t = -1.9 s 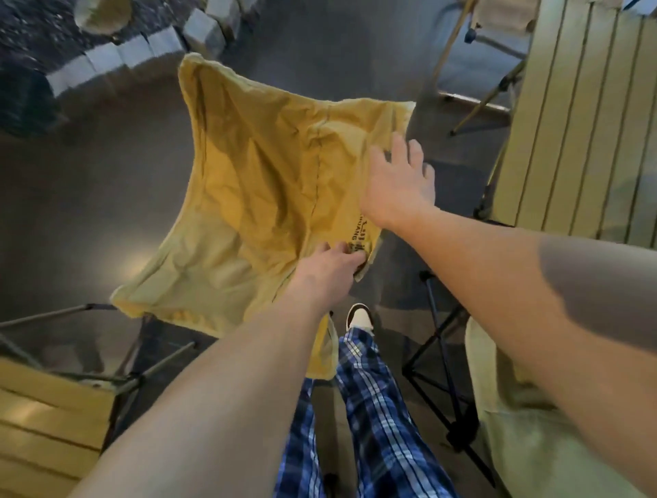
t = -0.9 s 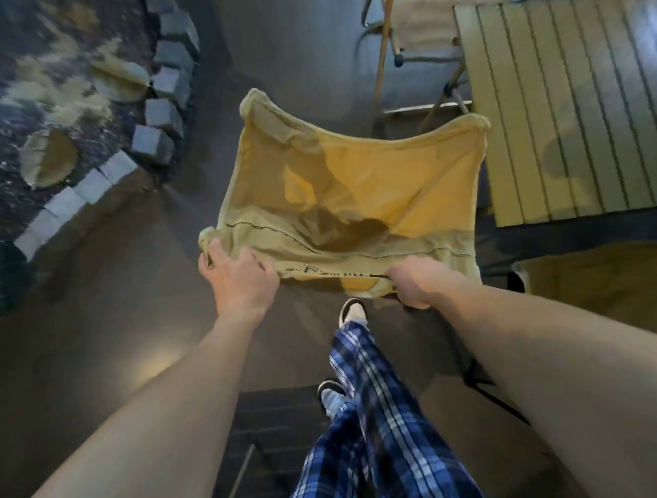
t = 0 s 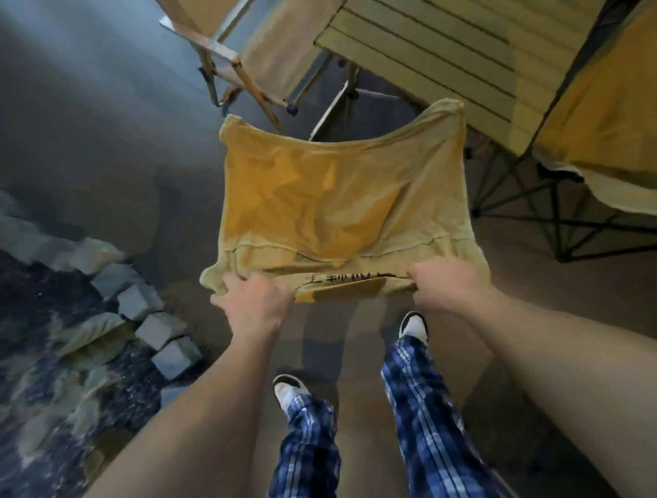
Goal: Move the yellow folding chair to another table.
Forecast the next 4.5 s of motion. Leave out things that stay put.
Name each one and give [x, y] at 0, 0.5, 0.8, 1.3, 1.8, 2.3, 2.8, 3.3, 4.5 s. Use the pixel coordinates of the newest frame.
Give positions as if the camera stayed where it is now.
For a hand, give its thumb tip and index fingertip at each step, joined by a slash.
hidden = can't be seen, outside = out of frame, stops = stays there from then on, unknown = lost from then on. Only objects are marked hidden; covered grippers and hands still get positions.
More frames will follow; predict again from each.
yellow folding chair: [344, 211] [350, 206] [336, 194] [332, 177] [341, 183] [383, 205] [383, 205] hidden hidden
left hand: [272, 283]/[257, 288] [252, 248]/[238, 255] [235, 223]/[221, 227] [240, 197]/[229, 200] [236, 210]/[228, 195] [490, 364]/[470, 343] outside outside outside
right hand: [418, 290]/[418, 289] [429, 308]/[417, 309] [402, 314]/[394, 309] [387, 307]/[385, 310] [388, 311]/[383, 309] [531, 473]/[524, 449] outside outside outside

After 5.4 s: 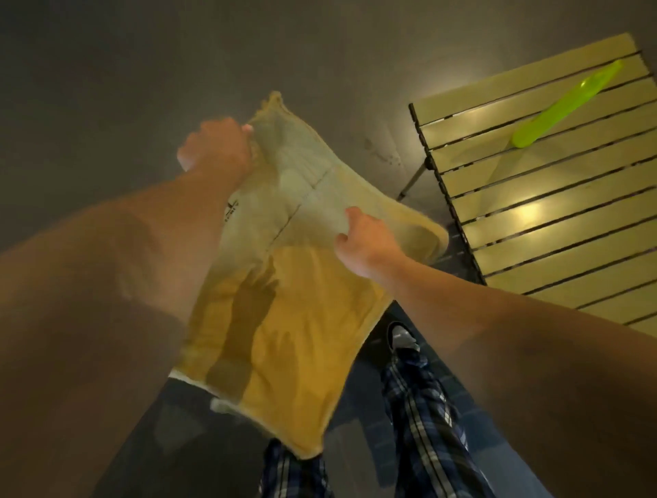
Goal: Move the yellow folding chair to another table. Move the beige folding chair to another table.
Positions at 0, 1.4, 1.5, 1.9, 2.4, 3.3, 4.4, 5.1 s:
yellow folding chair: [298, 277] [308, 281] [306, 283] [273, 265] [254, 247] [184, 123] hidden hidden
left hand: [244, 123]/[221, 133] [201, 214]/[215, 198] [203, 213]/[214, 196] [185, 191]/[196, 180] [182, 183]/[190, 172] outside outside outside
right hand: [344, 232]/[346, 212] [251, 403]/[279, 422] [257, 405]/[281, 424] [238, 378]/[236, 387] [230, 368]/[244, 376] [178, 34]/[187, 47] outside outside

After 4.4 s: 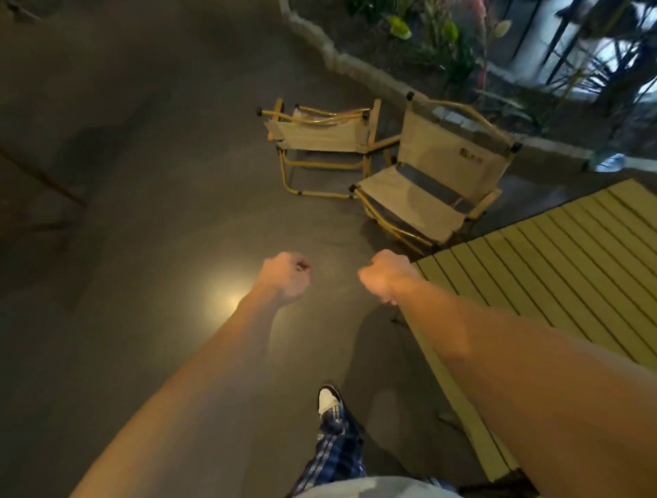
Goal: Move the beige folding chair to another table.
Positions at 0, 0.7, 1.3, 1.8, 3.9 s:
beige folding armchair: [433, 180] [433, 180] [428, 184] [430, 198] [508, 201]
left hand: [309, 269]/[314, 273] [383, 93]/[386, 100] [416, 95]/[426, 80] [422, 99]/[423, 99] [484, 104]/[480, 106]
right hand: [363, 270]/[371, 277] [393, 106]/[393, 117] [444, 90]/[452, 107] [461, 97]/[460, 110] [467, 177]/[489, 182]

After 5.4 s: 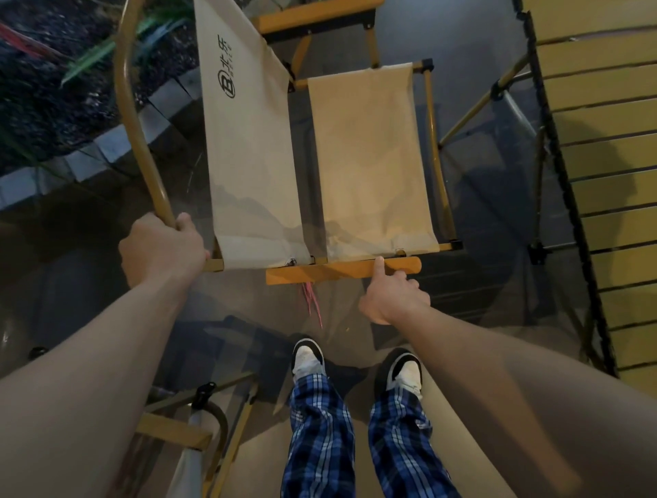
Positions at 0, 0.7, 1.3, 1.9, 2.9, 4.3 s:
beige folding armchair: [318, 164] [345, 158] stops
beige folding armchair with shiny brown seat: [84, 478] [84, 478] outside outside [307, 486] [369, 432]
left hand: [184, 209]/[185, 220] [138, 439]/[156, 449] outside outside outside outside
right hand: [371, 299]/[384, 253] [245, 400]/[261, 377] outside outside outside outside

